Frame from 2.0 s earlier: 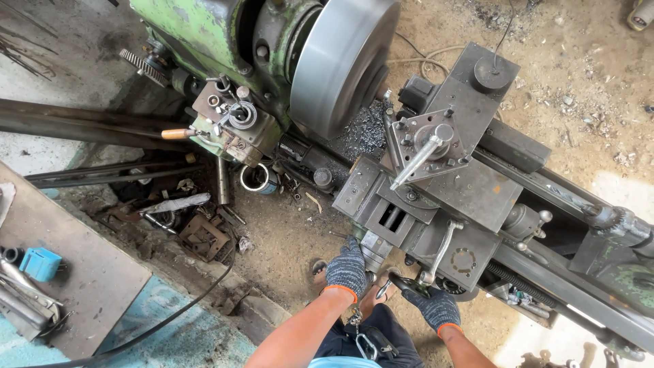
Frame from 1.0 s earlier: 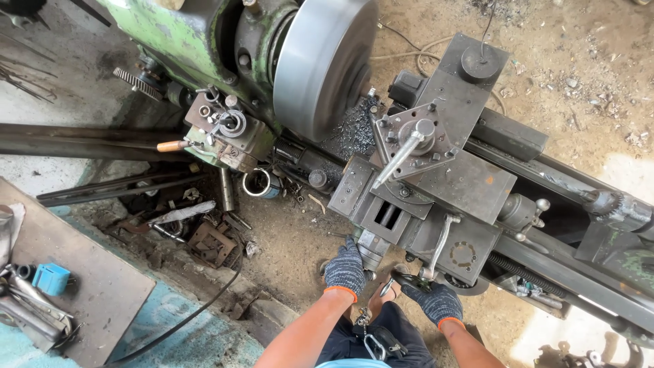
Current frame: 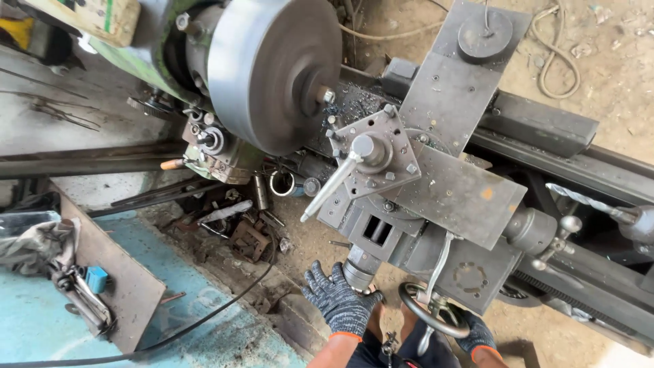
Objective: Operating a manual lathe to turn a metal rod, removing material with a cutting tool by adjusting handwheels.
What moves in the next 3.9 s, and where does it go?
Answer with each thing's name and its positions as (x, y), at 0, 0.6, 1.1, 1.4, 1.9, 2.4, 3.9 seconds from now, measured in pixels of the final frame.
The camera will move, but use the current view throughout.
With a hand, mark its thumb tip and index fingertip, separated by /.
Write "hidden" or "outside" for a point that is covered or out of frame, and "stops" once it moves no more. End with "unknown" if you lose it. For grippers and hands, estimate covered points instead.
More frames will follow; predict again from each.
left hand: (379, 291)/(337, 264) (376, 288)/(349, 273) (375, 295)/(337, 258) (372, 299)/(342, 257) (378, 302)/(347, 258) stops
right hand: (443, 312)/(448, 304) (444, 329)/(453, 301) (437, 334)/(446, 298) (437, 332)/(442, 297) (430, 323)/(444, 299) (421, 320)/(435, 313) (423, 323)/(436, 307)

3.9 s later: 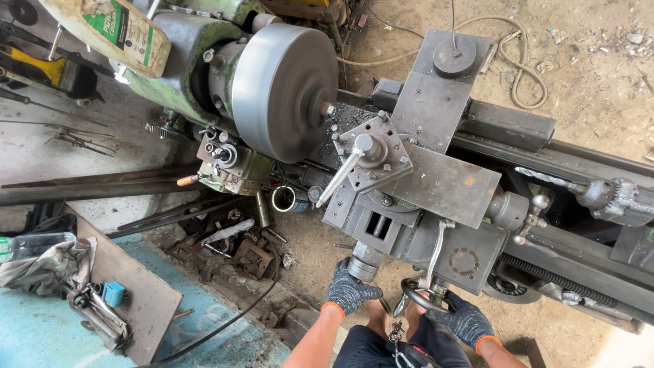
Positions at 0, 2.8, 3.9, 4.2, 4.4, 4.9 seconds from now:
spoked metal carriage handwheel: (426, 295) (429, 295) (407, 291) stops
right hand: (426, 307)/(437, 296) (422, 307)/(450, 306) (387, 291)/(416, 289) (383, 289)/(416, 291) (383, 290)/(415, 296) (381, 281)/(410, 288)

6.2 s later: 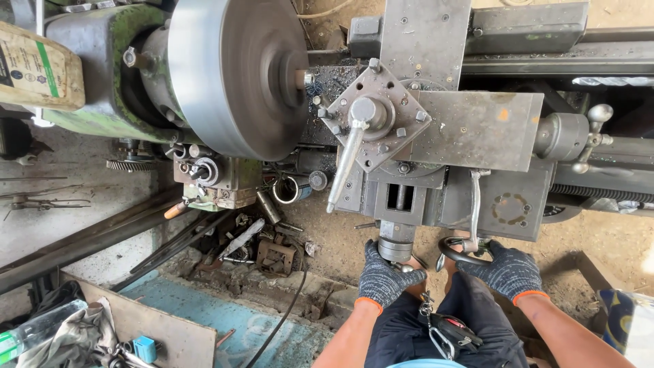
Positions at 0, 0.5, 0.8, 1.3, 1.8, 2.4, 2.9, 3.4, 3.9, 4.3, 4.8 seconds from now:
left hand: (425, 274)/(385, 242) (425, 269)/(385, 245) (422, 266)/(382, 243) (418, 267)/(394, 247) (400, 263)/(401, 260) (402, 252)/(387, 245) (403, 254)/(386, 244) (402, 255)/(387, 246) (402, 260)/(388, 247) (413, 262)/(386, 243) (417, 253)/(375, 236)
right hand: (459, 260)/(483, 251) (453, 262)/(456, 244) (494, 263)/(492, 244) (504, 269)/(498, 237) (488, 268)/(480, 238) (480, 269)/(486, 243) (477, 269)/(484, 250) (473, 270)/(483, 252) (470, 266)/(479, 251) (461, 268)/(475, 252) (453, 267)/(474, 250)

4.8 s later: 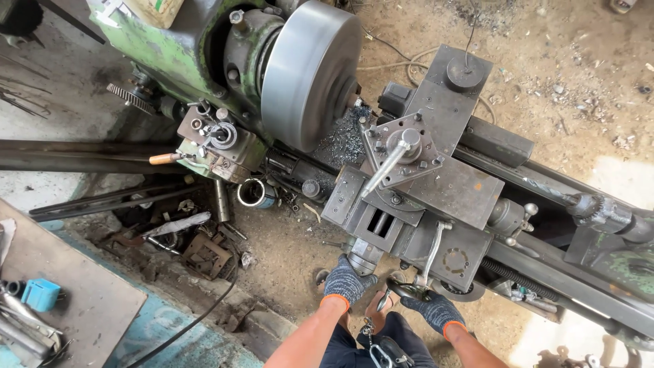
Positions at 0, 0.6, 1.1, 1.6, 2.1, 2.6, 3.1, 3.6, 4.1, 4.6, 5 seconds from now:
spoked metal carriage handwheel: (410, 289) (404, 288) (403, 287) (400, 283) (398, 283) (411, 285) (416, 291) (415, 288) (418, 288) (409, 303) (404, 307)
left hand: (378, 277)/(343, 254) (378, 274)/(346, 252) (376, 275)/(346, 251) (377, 275)/(347, 253) (383, 269)/(355, 258) (375, 278)/(358, 265) (380, 279)/(356, 259) (380, 280)/(355, 259) (381, 279)/(356, 261) (386, 277)/(352, 259) (389, 276)/(357, 261)
right hand: (402, 298)/(417, 292) (393, 294)/(414, 292) (389, 291)/(415, 292) (383, 285)/(410, 292) (377, 272)/(397, 279) (399, 278)/(414, 284) (413, 294)/(423, 299) (407, 296)/(426, 301) (405, 292)/(426, 302) (421, 318)/(425, 292) (422, 316)/(422, 302)

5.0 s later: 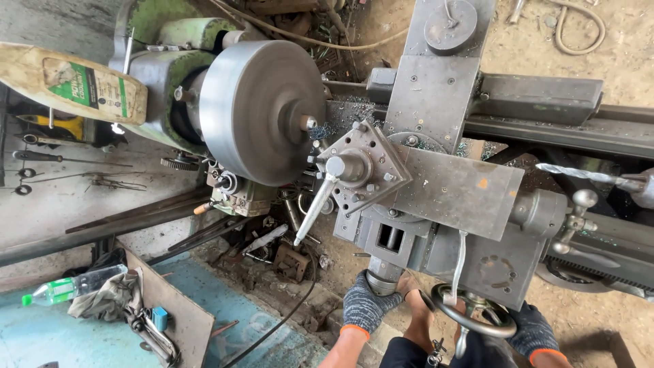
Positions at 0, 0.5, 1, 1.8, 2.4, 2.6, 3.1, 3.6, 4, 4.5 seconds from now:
spoked metal carriage handwheel: (472, 311) (468, 307) (464, 305) (462, 308) (458, 309) (455, 310) (451, 310) (446, 309) (445, 307) (437, 307)
left hand: (406, 292)/(377, 275) (387, 297)/(387, 289) (402, 315)/(360, 269) (403, 310)/(366, 280) (403, 313)/(365, 279) (402, 310)/(365, 280) (401, 318)/(362, 278) (401, 318)/(363, 279) (390, 306)/(369, 282) (392, 303)/(374, 273)
right hand: (495, 322)/(497, 303) (480, 328)/(484, 298) (471, 323)/(486, 302) (464, 320)/(482, 299) (455, 319)/(475, 303) (450, 315)/(465, 307) (446, 319)/(464, 306) (437, 316)/(461, 312) (436, 314)/(459, 312) (420, 312)/(456, 309)

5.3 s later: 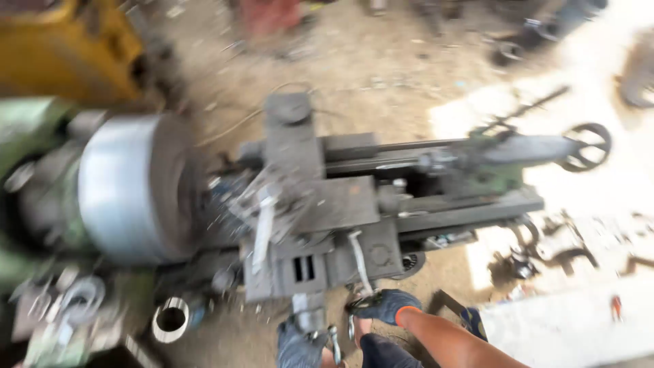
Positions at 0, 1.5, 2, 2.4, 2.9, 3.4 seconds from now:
cross-slide crank with silver dial: (311, 325) (316, 307) stops
left hand: (330, 326)/(304, 305) (335, 310)/(292, 300) stops
right hand: (348, 308)/(365, 300) (377, 315)/(377, 289) unknown

